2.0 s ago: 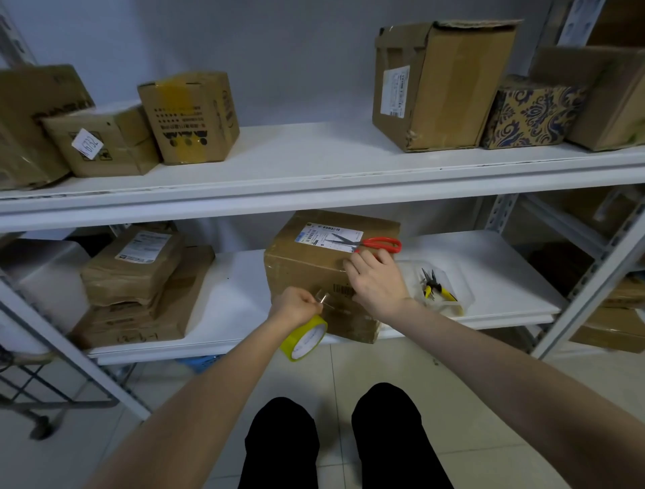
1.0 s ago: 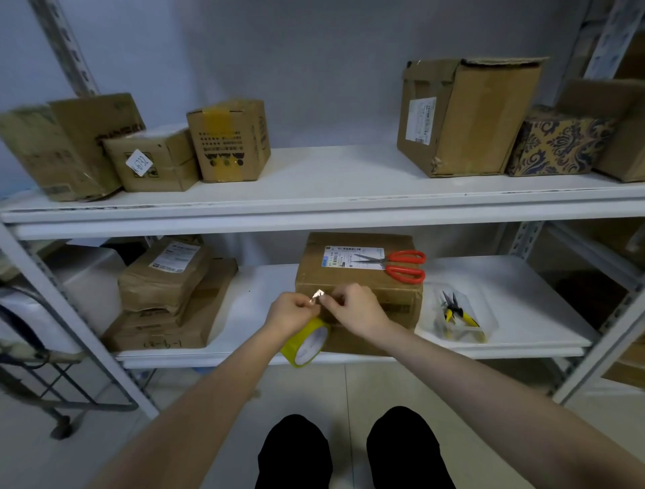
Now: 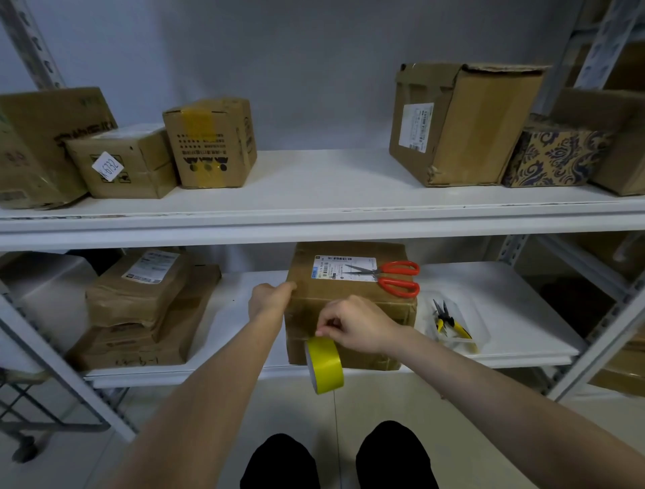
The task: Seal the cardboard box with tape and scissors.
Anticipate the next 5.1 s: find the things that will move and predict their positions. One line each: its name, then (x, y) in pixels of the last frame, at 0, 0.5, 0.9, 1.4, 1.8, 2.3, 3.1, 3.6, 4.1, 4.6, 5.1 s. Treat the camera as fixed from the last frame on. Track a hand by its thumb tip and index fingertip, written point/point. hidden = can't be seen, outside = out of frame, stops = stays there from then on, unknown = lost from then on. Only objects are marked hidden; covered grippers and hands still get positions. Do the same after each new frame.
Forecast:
yellow tape roll: (324, 364) (312, 368) (311, 351) (299, 339) (292, 380) (296, 360) (305, 359) (305, 357) (304, 356) (286, 351) (294, 381)
left hand: (293, 281)/(286, 294) (293, 294)/(287, 303) (270, 301)/(270, 304) (304, 315)/(286, 300) (316, 353)/(304, 347) (313, 326)/(298, 328) (311, 323)/(295, 331) (282, 319)/(266, 307) (293, 305)/(282, 287) (281, 316)/(271, 326) (289, 338)/(279, 360)
right hand: (316, 332)/(318, 332) (306, 333)/(308, 334) (304, 313)/(306, 315) (296, 285)/(302, 290) (314, 314)/(317, 317) (312, 281)/(314, 287) (290, 289)/(294, 287) (289, 293)/(300, 286) (303, 310)/(295, 298) (287, 302)/(281, 279) (284, 305)/(278, 286)

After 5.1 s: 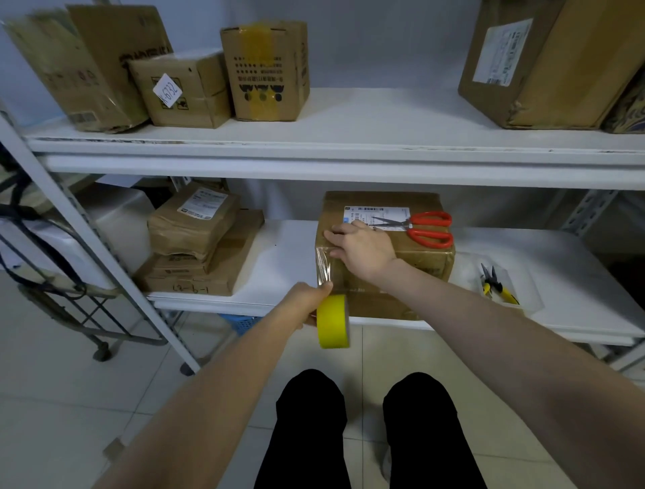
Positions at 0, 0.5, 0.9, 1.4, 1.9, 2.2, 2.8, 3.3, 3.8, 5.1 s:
yellow tape roll: (334, 321) (326, 316) (331, 313) (338, 312) (334, 313) (332, 313) (336, 318) (335, 318) (316, 331) (302, 319)
red-handled scissors: (416, 227) (416, 227) (416, 227) (416, 227) (431, 232) (442, 278) (384, 284) (380, 284) (414, 278) (409, 215)
left hand: (332, 281)/(320, 300) (325, 280)/(317, 299) (327, 278)/(322, 283) (333, 278)/(328, 283) (331, 283)/(329, 287) (330, 282)/(325, 285) (334, 286)/(330, 290) (334, 288)/(327, 290) (325, 294)/(318, 299) (313, 279)/(309, 287)
right hand: (330, 248)/(324, 230) (317, 257)/(327, 233) (324, 268)/(329, 238) (379, 215)/(375, 197) (408, 240)/(432, 241) (396, 282)/(419, 285) (360, 286)/(387, 297) (361, 293)/(388, 295) (385, 287)/(415, 288) (323, 276)/(331, 249)

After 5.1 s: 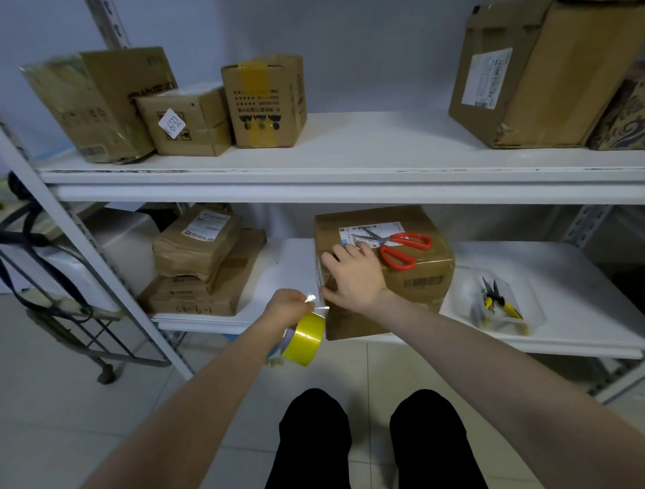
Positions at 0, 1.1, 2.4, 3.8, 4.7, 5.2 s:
yellow tape roll: (303, 339) (331, 315) (380, 326) (355, 358) (383, 331) (378, 333)
left hand: (313, 298)/(309, 306) (338, 279)/(341, 283) (384, 295)/(392, 299) (395, 321)/(382, 312) (407, 300)/(380, 290) (397, 283)/(410, 281)
right hand: (323, 294)/(330, 268) (398, 265)/(400, 260) (380, 289)/(390, 302) (410, 290)/(407, 295) (422, 272)/(425, 275) (425, 266)/(457, 246)

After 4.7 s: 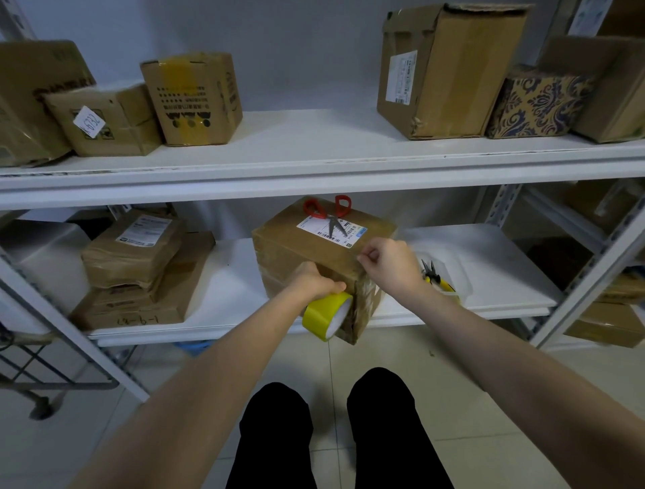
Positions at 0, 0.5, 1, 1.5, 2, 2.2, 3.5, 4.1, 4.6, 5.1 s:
yellow tape roll: (328, 315) (323, 317) (326, 315) (326, 313) (314, 335) (328, 333) (332, 324) stops
red-handled scissors: (331, 215) (331, 215) (331, 215) (331, 215) (331, 215) (331, 215) (331, 215) (325, 215) (329, 217) (321, 224)
left hand: (348, 284)/(324, 278) (338, 269)/(350, 266) (341, 272)/(353, 269) (327, 302)/(321, 304) (331, 308)/(318, 308) (341, 309)/(325, 309) (313, 253)/(322, 257) (314, 235)/(316, 223) (314, 238)/(322, 237) (334, 279)/(331, 284)
right hand: (361, 256)/(363, 259) (362, 250)/(389, 230) (354, 263)/(349, 244) (339, 278)/(358, 275) (337, 276)/(358, 271) (342, 276)/(358, 261) (349, 256)/(362, 269) (335, 219)/(336, 211) (329, 217)/(332, 210) (315, 237)/(327, 223)

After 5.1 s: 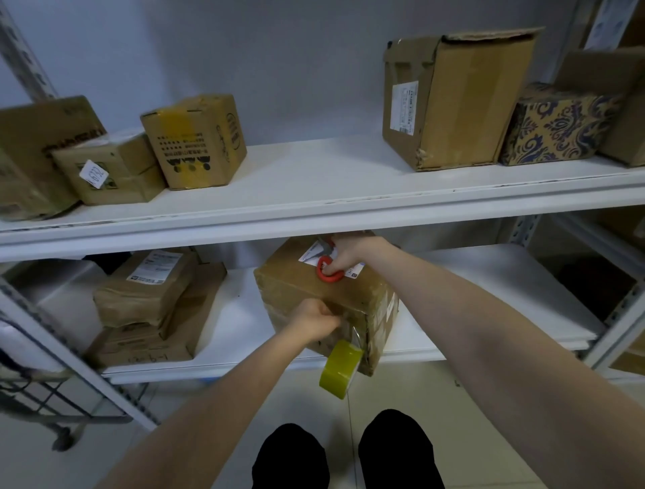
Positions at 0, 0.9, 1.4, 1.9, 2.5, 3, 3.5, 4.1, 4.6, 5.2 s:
yellow tape roll: (342, 368) (338, 374) (338, 372) (337, 374) (317, 378) (312, 365) (303, 371) (305, 355) (291, 358) (303, 356)
red-handled scissors: (328, 259) (376, 297) (411, 370) (378, 359) (384, 362) (360, 276) (372, 267) stops
taped cardboard box with white and blue label: (328, 297) (328, 297) (328, 297) (328, 297) (328, 297) (328, 297) (330, 297) (341, 302) (347, 302) (349, 298)
left hand: (341, 319)/(338, 326) (348, 344)/(347, 343) (342, 338)/(340, 339) (344, 341)/(339, 343) (332, 348)/(331, 342) (324, 332)/(324, 331) (315, 338)/(313, 336) (317, 319)/(317, 320) (293, 321)/(295, 323) (284, 300)/(285, 279)
right hand: (322, 273)/(335, 256) (371, 303)/(394, 308) (394, 371)/(424, 380) (357, 353)/(383, 372) (360, 356)/(395, 371) (353, 281)/(379, 285) (356, 332)/(342, 305) (402, 329)/(375, 303) (302, 324)/(306, 331) (302, 328)/(302, 331)

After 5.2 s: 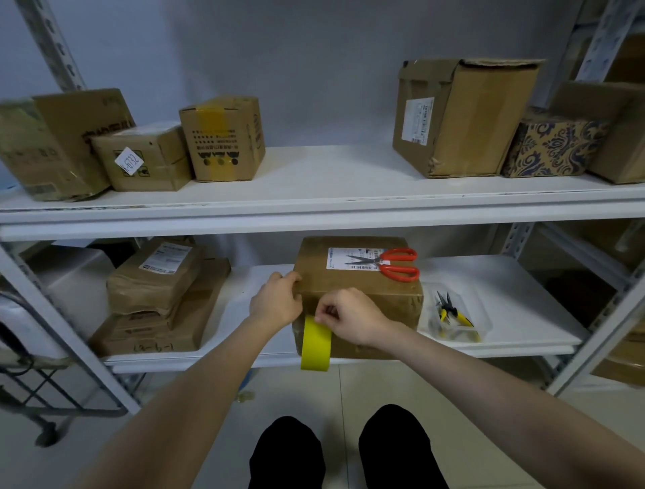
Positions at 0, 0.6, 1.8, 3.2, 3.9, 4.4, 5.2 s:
yellow tape roll: (316, 343) (308, 329) (294, 330) (292, 328) (297, 336) (294, 344) (298, 343)
red-handled scissors: (387, 263) (387, 263) (387, 263) (387, 263) (387, 263) (387, 263) (372, 261)
left hand: (298, 291)/(298, 272) (292, 284)/(288, 280) (305, 312)/(303, 322) (293, 293)/(290, 274) (291, 315)/(285, 325) (294, 313)/(285, 328) (295, 314)/(298, 317)
right hand: (316, 317)/(317, 320) (309, 302)/(311, 307) (300, 264)/(302, 268) (294, 286)/(300, 262) (292, 288)/(286, 268) (287, 298)/(292, 274) (382, 265)/(393, 250)

